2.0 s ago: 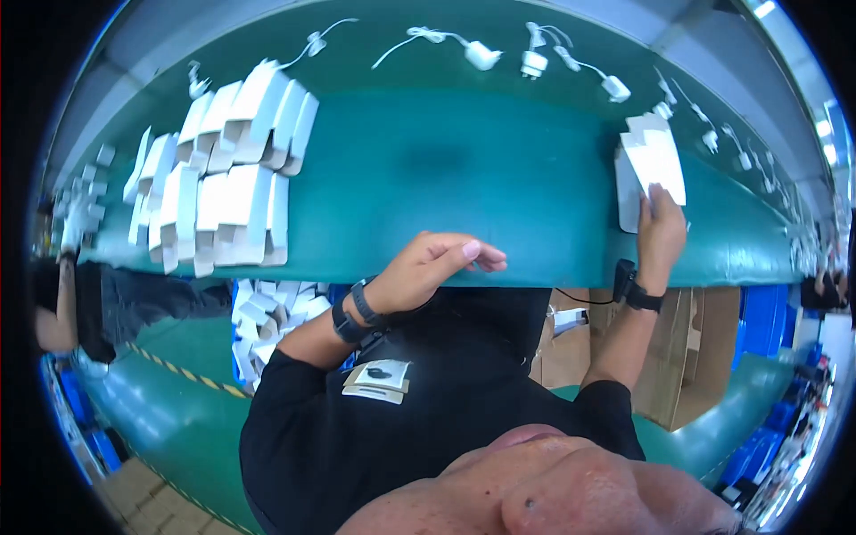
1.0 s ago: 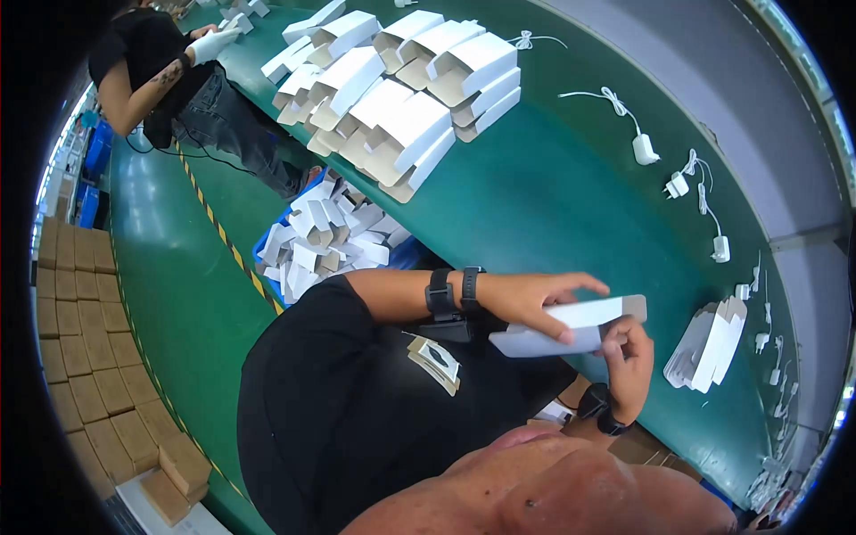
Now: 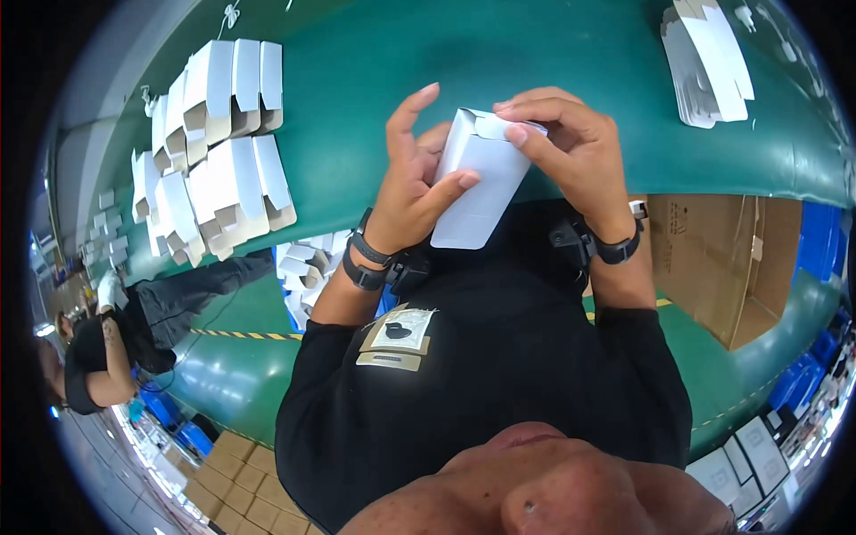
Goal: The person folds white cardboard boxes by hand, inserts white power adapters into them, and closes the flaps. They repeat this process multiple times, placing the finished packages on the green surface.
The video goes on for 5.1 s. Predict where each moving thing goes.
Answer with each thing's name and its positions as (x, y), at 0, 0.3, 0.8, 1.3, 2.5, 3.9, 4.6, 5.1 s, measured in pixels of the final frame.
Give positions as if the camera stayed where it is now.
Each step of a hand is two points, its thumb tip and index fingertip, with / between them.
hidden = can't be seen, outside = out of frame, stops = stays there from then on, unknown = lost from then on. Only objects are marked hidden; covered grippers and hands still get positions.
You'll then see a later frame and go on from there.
white cardboard box: (481, 177) (475, 173) (338, 26) (173, 63) stops
white cardboard box: hidden hidden (701, 21) (704, 25) (728, 59) (502, 191) (509, 215) (522, 218)
left hand: (479, 176)/(429, 88) (477, 168)/(444, 89) (327, 16)/(312, 13) outside/(299, 3) outside (508, 138)/(477, 78) (552, 187)/(543, 117) (555, 178)/(546, 124)
right hand: (517, 130)/(507, 117) (513, 142)/(499, 126) (658, 49)/(680, 20) (705, 62)/(710, 42) (736, 95)/(744, 74) (562, 108)/(551, 81) (568, 121)/(563, 107) (572, 133)/(561, 118)

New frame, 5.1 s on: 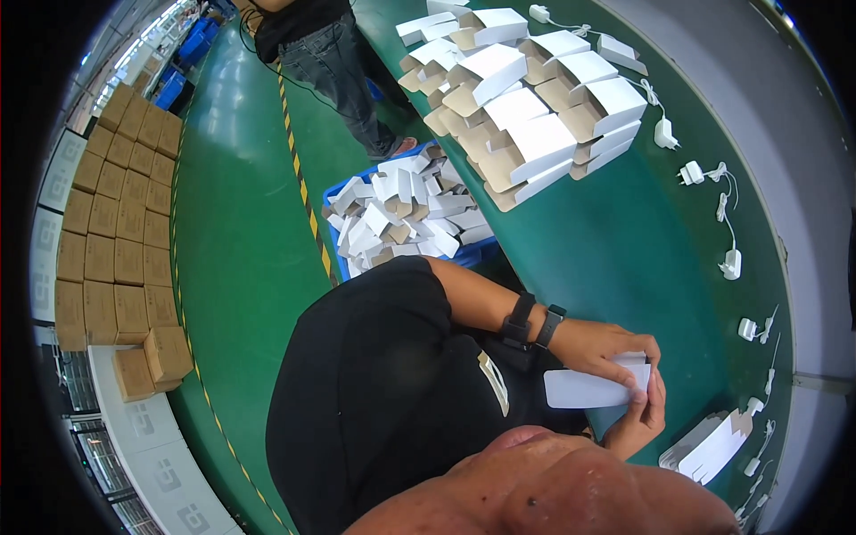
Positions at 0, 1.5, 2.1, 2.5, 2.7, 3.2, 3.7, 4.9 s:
white cardboard box: (597, 384) (632, 85) stops
white cardboard box: hidden (660, 399) (622, 385) (641, 388) (640, 390) (640, 381) (609, 369) (704, 180)
left hand: (630, 390)/(650, 370) (637, 369)/(645, 366) (632, 342)/(654, 327) (622, 367)/(664, 315) (616, 373)/(663, 320) (614, 377)/(657, 334) (629, 377)/(652, 363) (693, 198)/(691, 197)
right hand: (643, 386)/(646, 374) (653, 395)/(663, 393) (645, 383)/(664, 372) (645, 382)/(651, 372) (647, 381)/(654, 372) (642, 380)/(646, 372) (644, 383)/(649, 372) (703, 452)/(715, 453)

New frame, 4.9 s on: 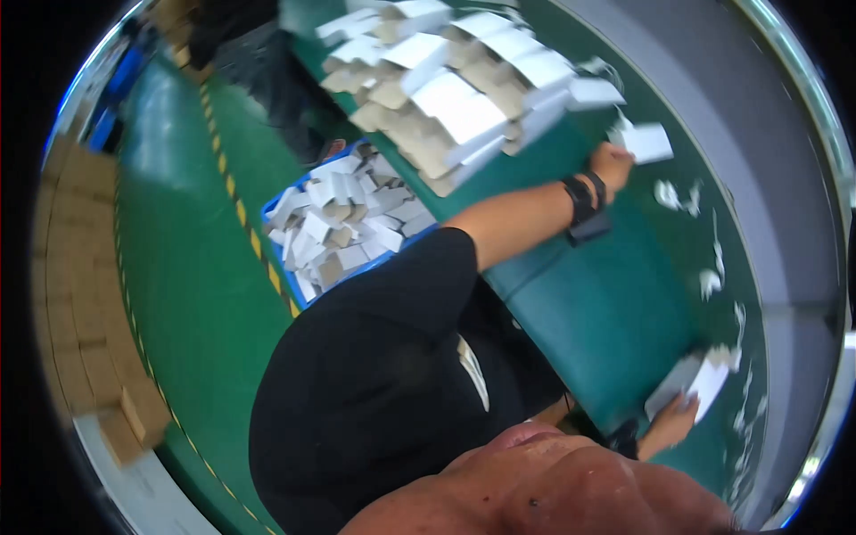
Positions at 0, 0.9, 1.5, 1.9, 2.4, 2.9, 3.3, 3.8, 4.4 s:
white cardboard box: (645, 143) (627, 120) stops
white cardboard box: (709, 381) (639, 330) (596, 357) (603, 353) (599, 354) (623, 230) (656, 173) (681, 208) (681, 208)
white cardboard box: hidden hidden hidden hidden hidden (711, 379) (709, 385) (691, 318) (636, 377)
left hand: (634, 160)/(632, 159) (623, 313)/(642, 296) (589, 334)/(620, 305) (591, 336)/(620, 290) (589, 335)/(619, 305) (630, 204)/(629, 191) (657, 212)/(655, 207) (646, 305)/(652, 282) (597, 333)/(622, 275)
right hand: (685, 398)/(697, 395) (607, 355)/(627, 343) (617, 355)/(632, 337) (622, 351)/(624, 344) (609, 350)/(616, 338) (679, 390)/(703, 396) (677, 411)/(687, 409) (606, 343)/(622, 332) (621, 351)/(632, 341)

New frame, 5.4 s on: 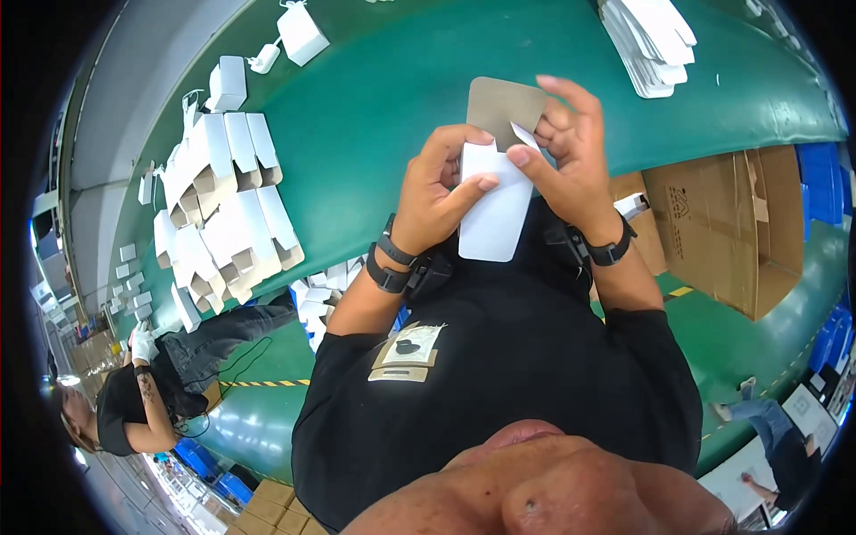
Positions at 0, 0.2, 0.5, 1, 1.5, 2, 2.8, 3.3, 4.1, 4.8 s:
white cardboard box: (496, 190) (495, 186) (485, 195) (497, 185) (494, 177) outside (230, 88) stops
white cardboard box: hidden hidden hidden hidden hidden (671, 12) outside (664, 4) (460, 151) (444, 236)
left hand: (498, 181)/(479, 136) (502, 178)/(480, 126) (506, 171)/(450, 96) (509, 189)/(455, 109) (488, 168)/(471, 129) (357, 21)/(360, 19) (496, 126)/(514, 127) (493, 140)/(512, 142) (448, 195)/(482, 111) (490, 160)/(489, 110)
right hand: (514, 151)/(531, 93) (517, 158)/(522, 117) (524, 153)/(522, 143) (517, 145)/(511, 126) (508, 162)/(499, 139) (674, 58)/(695, 39) (683, 53)/(687, 49) (635, 28)/(654, 26) (524, 135)/(521, 103) (542, 115)/(527, 85)

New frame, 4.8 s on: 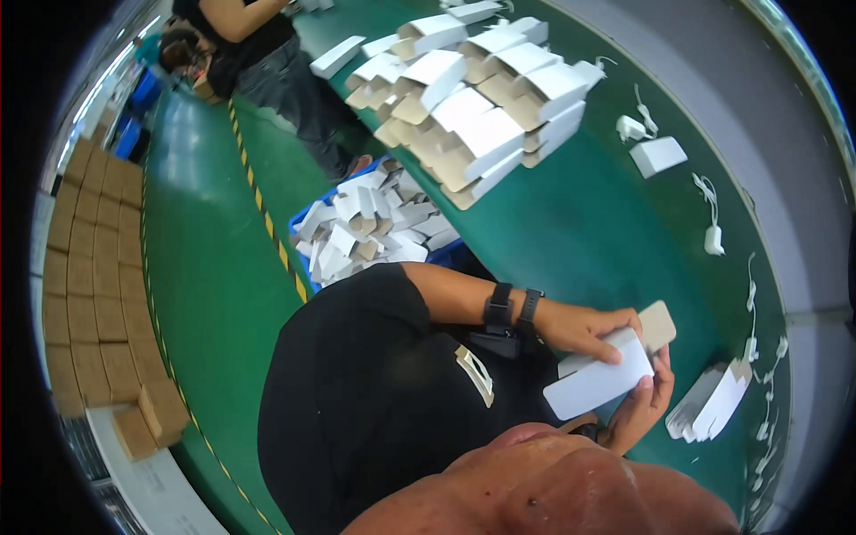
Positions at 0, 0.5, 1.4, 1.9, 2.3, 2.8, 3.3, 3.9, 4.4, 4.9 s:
white cardboard box: (602, 373) (595, 322) (613, 271) (659, 165) stops
white cardboard box: hidden hidden hidden (738, 375) (685, 289) (594, 349) (581, 351) (591, 336) (594, 343) (649, 212)
left hand: (619, 358)/(642, 338) (598, 343)/(639, 299) (614, 257)/(628, 240) (638, 164)/(630, 146) (674, 318)/(684, 290) (616, 352)/(636, 316) (606, 342)/(623, 323) (590, 336)/(623, 305) (588, 331)/(613, 311) (649, 186)/(646, 174)
right hand: (648, 371)/(659, 351) (637, 355)/(636, 342) (659, 356)/(680, 343) (709, 376)/(718, 371) (626, 334)/(643, 324) (632, 361)/(640, 345) (628, 354)/(618, 344) (624, 344)/(626, 336) (608, 344)/(613, 331) (709, 408)/(730, 410)

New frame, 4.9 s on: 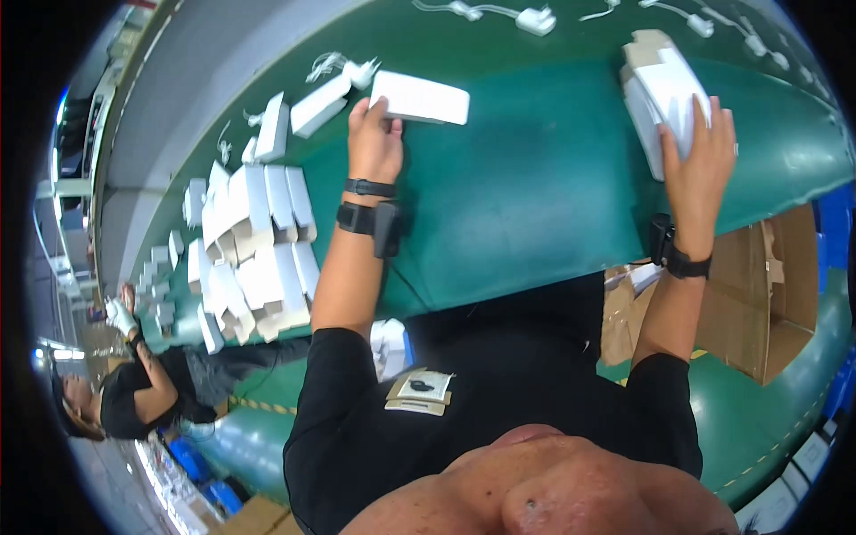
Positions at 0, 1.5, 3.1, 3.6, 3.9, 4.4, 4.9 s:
white cardboard box: (420, 99) (418, 68) stops
white cardboard box: (671, 91) (526, 269) (543, 247) (452, 114) (421, 66) stops
white cardboard box: hidden hidden hidden hidden (668, 86) (463, 162) (521, 265)
left hand: (381, 100)/(374, 95) (504, 254)/(493, 180) (516, 243)/(517, 194) (416, 97)/(407, 88) (362, 87)/(354, 83) (429, 199)/(471, 130) (493, 304)/(527, 228)
right hand: (680, 122)/(698, 95) (556, 248)/(563, 215) (553, 238)/(541, 210) (641, 146)/(656, 112) (665, 118)/(669, 102) (506, 243)/(502, 221) (539, 270)/(556, 241)

